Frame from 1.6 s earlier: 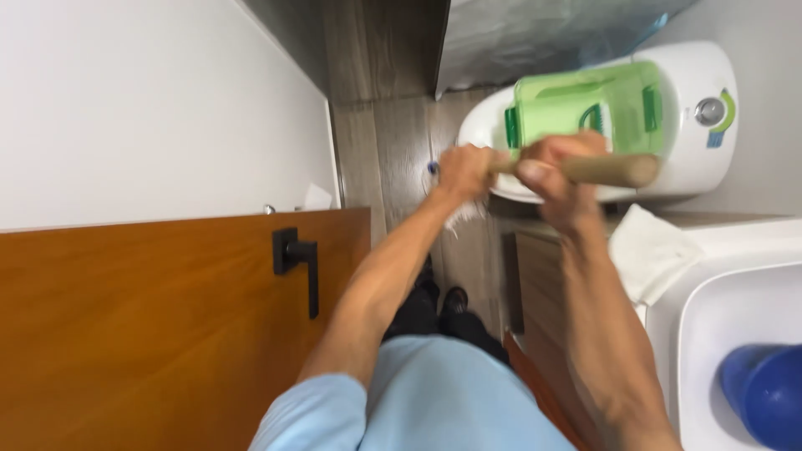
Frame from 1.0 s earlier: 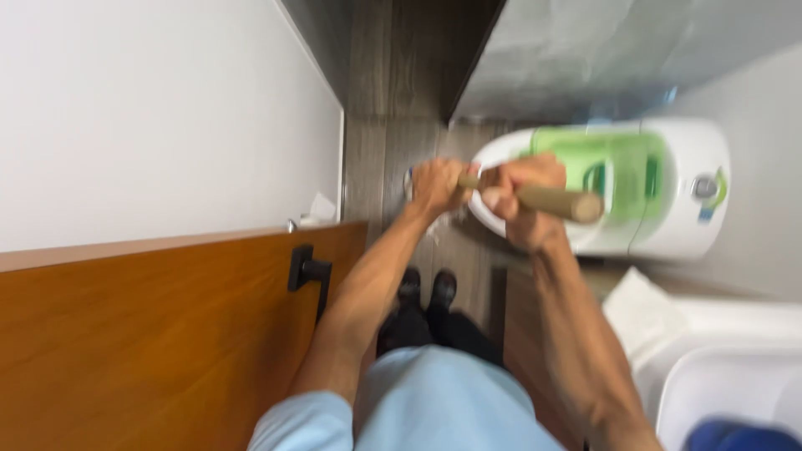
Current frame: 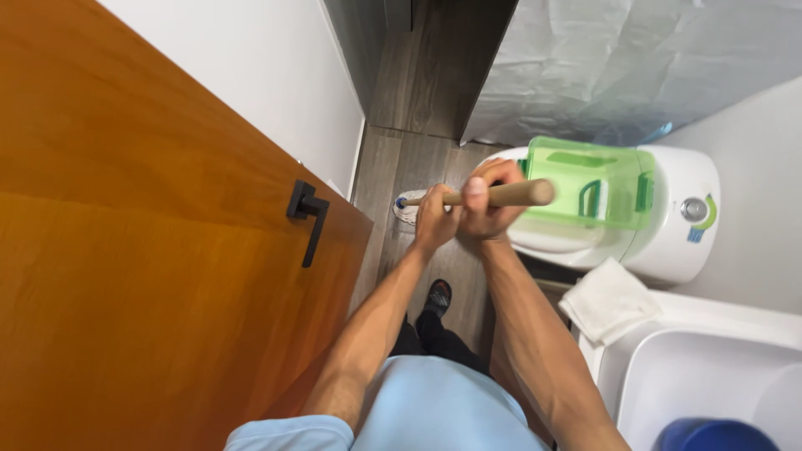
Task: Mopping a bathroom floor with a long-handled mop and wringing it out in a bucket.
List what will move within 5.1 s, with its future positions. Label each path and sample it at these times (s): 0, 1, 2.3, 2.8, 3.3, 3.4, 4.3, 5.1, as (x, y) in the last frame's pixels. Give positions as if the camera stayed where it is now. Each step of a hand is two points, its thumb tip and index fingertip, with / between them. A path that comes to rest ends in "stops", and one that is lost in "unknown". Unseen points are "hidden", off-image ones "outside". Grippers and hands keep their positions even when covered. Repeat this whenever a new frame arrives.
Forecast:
wooden-handled string mop: (450, 199) (421, 319) outside outside outside outside (402, 375) (405, 239)
left hand: (460, 197)/(452, 196) (433, 310)/(436, 312) (418, 415)/(414, 404) outside outside outside (417, 339)/(412, 339) (426, 237)/(392, 213)
right hand: (471, 177)/(478, 185) (423, 354)/(438, 364) outside outside outside outside (386, 380)/(396, 398) (405, 172)/(410, 202)

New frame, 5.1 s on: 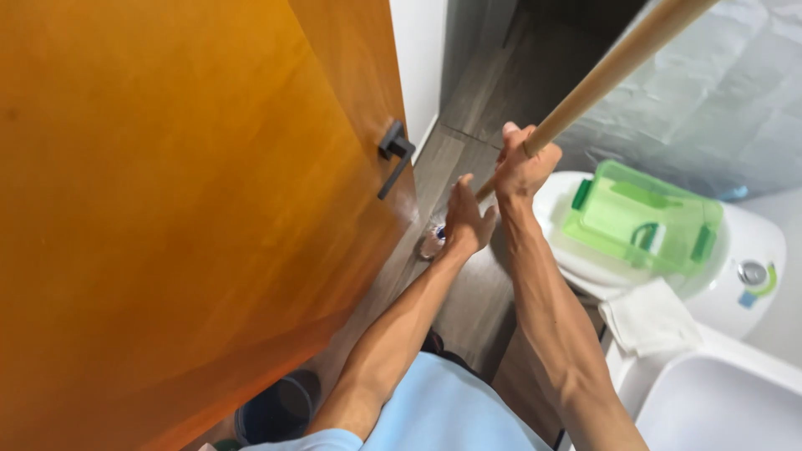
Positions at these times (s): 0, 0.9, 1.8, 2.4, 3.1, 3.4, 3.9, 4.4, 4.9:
wooden-handled string mop: (491, 185) (436, 50) (412, 61) (434, 91) (371, 236) (344, 261) (336, 247) (373, 200) (416, 146)
wooden door with black handle: (194, 200) (194, 200) (318, 274) (437, 375) outside stops
left hand: (494, 208)/(468, 179) (463, 107)/(406, 110) (453, 88)/(413, 121) (466, 110)/(461, 186) (362, 236)/(354, 260) (333, 256)/(328, 274) (343, 233)/(342, 246) (372, 191)/(373, 204) (408, 147)/(408, 158)
right hand: (512, 124)/(507, 152) (414, 56)/(431, 68) (406, 79)/(424, 79) (428, 111)/(444, 102) (362, 224)/(374, 210) (312, 261)/(326, 240) (304, 240)/(325, 218) (359, 178)/(375, 164) (418, 120)/(426, 106)

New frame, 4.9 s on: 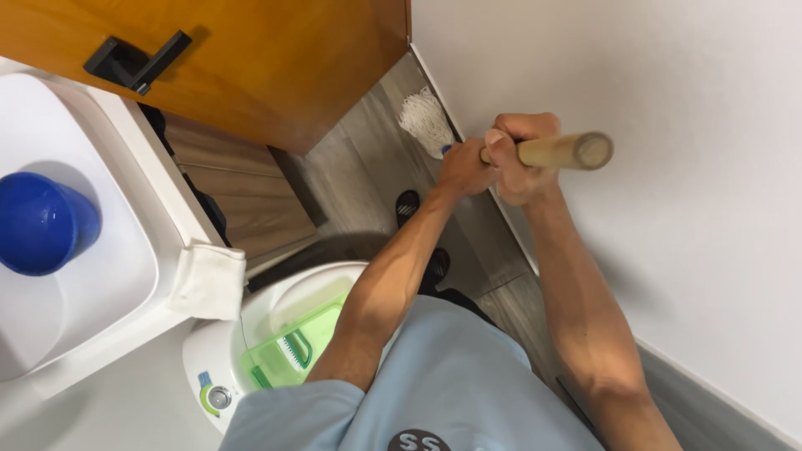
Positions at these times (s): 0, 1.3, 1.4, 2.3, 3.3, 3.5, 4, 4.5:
wooden-handled string mop: (486, 154) (499, 205) (487, 189) (416, 14) outside outside (384, 84) (431, 115)
left hand: (501, 166)/(491, 162) (508, 200)/(492, 205) (498, 189)/(481, 195) (438, 31)/(422, 52) outside/(397, 17) (396, 5)/(391, 21) (398, 92)/(401, 94) (447, 137)/(435, 120)
right hand: (494, 132)/(509, 161) (526, 172)/(537, 196) (512, 151)/(523, 174) outside outside outside (383, 49)/(415, 66) (414, 49)/(442, 66)

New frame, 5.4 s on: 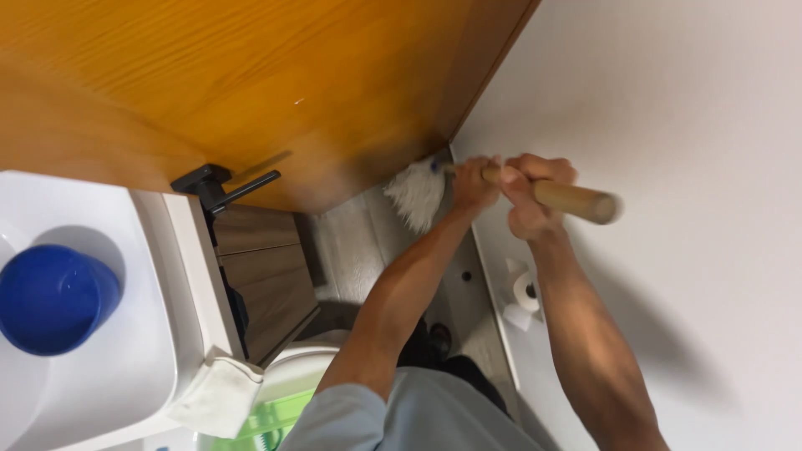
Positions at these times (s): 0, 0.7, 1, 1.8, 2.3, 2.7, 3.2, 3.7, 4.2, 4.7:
wooden-handled string mop: (491, 174) (503, 197) (513, 278) (555, 423) (544, 429) (484, 400) (321, 333) (255, 310) (275, 333) (322, 415)
wooden door with black handle: (257, 100) (257, 100) (257, 100) (257, 100) (257, 100) (257, 100) (257, 100) (307, 175) (299, 186) (371, 279)
left hand: (499, 162)/(491, 162) (509, 202)/(501, 204) (522, 270)/(511, 264) (564, 401)/(551, 396) (533, 403)/(520, 384) (467, 378)/(460, 362) (336, 334)/(330, 330) (255, 293)/(269, 304) (278, 321)/(289, 329) (326, 404)/(336, 402)
right hand: (504, 168)/(518, 197) (520, 193)/(540, 218) (535, 300)/(557, 324) outside outside (543, 445)/(547, 450) (282, 423)/(280, 386) (243, 253)/(240, 187) (267, 267)/(242, 202) (345, 350)/(335, 289)

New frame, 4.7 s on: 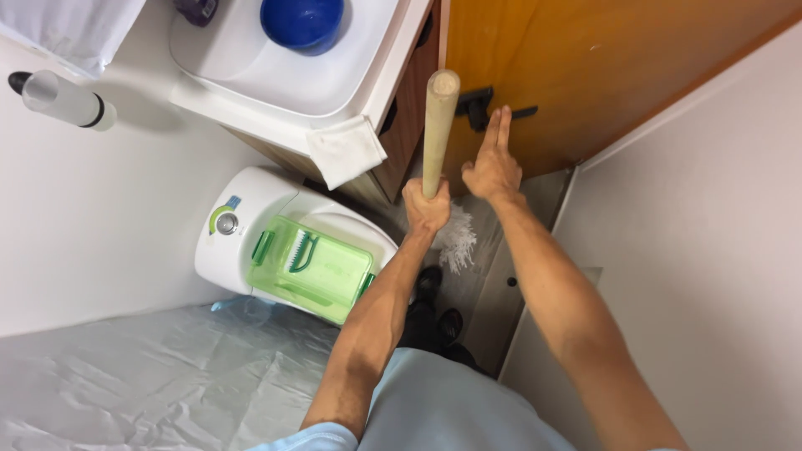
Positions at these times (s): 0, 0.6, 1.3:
wooden-handled string mop: (430, 188) (445, 222) (483, 244)
wooden door with black handle: (583, 69) (583, 120) (712, 210)
left hand: (442, 178)/(443, 190) (466, 211)/(459, 226) (494, 242)/(486, 245)
right hand: (469, 167)/(504, 111) (464, 208)/(517, 224) (528, 260)/(549, 272)

